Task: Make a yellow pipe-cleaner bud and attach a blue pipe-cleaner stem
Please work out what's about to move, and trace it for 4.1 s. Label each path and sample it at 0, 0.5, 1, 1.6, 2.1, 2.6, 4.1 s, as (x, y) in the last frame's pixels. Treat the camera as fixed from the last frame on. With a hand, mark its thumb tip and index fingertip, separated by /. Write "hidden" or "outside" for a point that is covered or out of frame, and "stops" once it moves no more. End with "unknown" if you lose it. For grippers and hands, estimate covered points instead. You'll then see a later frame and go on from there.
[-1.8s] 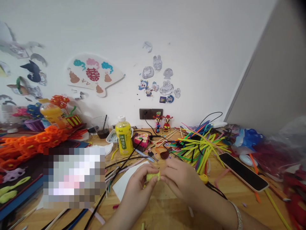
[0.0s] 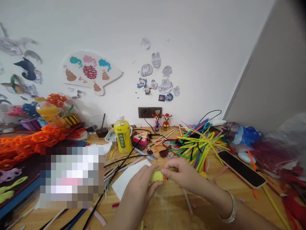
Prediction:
yellow pipe-cleaner bud with orange center: (158, 176) (162, 182) (157, 178) (155, 172) (160, 181) (162, 185) (157, 174)
left hand: (159, 181)/(159, 169) (162, 185)/(166, 182) (157, 181)/(159, 179) (155, 175)/(159, 174) (161, 186)/(163, 186) (161, 190)/(165, 182) (157, 176)/(159, 175)
right hand: (162, 171)/(164, 179) (165, 175)/(166, 178) (155, 177)/(158, 186) (160, 183)/(162, 187) (161, 177)/(165, 182) (161, 170)/(162, 177) (159, 183)/(162, 190)

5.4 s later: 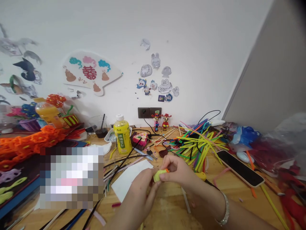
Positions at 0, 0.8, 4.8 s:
yellow pipe-cleaner bud with orange center: (161, 175) (160, 178) (167, 186)
left hand: (159, 180)/(160, 178) (157, 185)/(161, 184) (164, 194)/(165, 182)
right hand: (159, 178)/(165, 170) (156, 169)/(159, 174) (162, 204)/(160, 186)

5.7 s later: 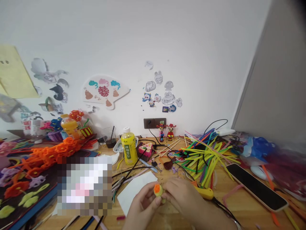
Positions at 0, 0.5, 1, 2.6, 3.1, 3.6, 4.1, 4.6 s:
yellow pipe-cleaner bud with orange center: (158, 190) (157, 194) (158, 196) (167, 206) (155, 188) (156, 190) (158, 193) (159, 194)
yellow hot glue gun: (203, 192) (203, 192) (203, 192) (203, 192) (185, 187) (189, 182) (187, 193) (189, 193)
left hand: (161, 198)/(162, 186) (162, 198)/(161, 192) (161, 201)/(161, 196) unknown
right hand: (161, 192)/(164, 196) (167, 197)/(165, 205) (165, 195)/(164, 202) (171, 211)/(168, 205) (197, 191)/(185, 178) (186, 187)/(184, 175) (184, 201)/(183, 189) (184, 199)/(185, 191)

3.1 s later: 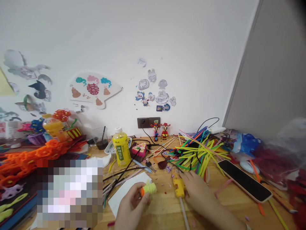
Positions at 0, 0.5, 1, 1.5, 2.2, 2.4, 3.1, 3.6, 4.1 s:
yellow pipe-cleaner bud with orange center: (149, 190) (150, 191) (152, 195) (152, 195) (154, 196) (158, 200) (165, 208) (165, 208) (167, 212)
yellow hot glue gun: (179, 186) (182, 181) (181, 193) (182, 193) (183, 191) (184, 183) (186, 186) stops
left hand: (150, 191)/(148, 188) (152, 192)/(150, 191) (154, 197)/(153, 195) (155, 197)/(153, 195) (156, 200)/(155, 196) (159, 205)/(158, 201) (164, 215)/(165, 204) (165, 212)/(166, 206) (165, 216)/(167, 209)
right hand: (191, 190)/(179, 177) (180, 186)/(178, 174) (178, 201)/(177, 189) (178, 199)/(179, 191) (178, 196)/(180, 189) (180, 185)/(180, 180) (171, 224)/(164, 203) (169, 221)/(164, 205) (170, 225)/(163, 210)

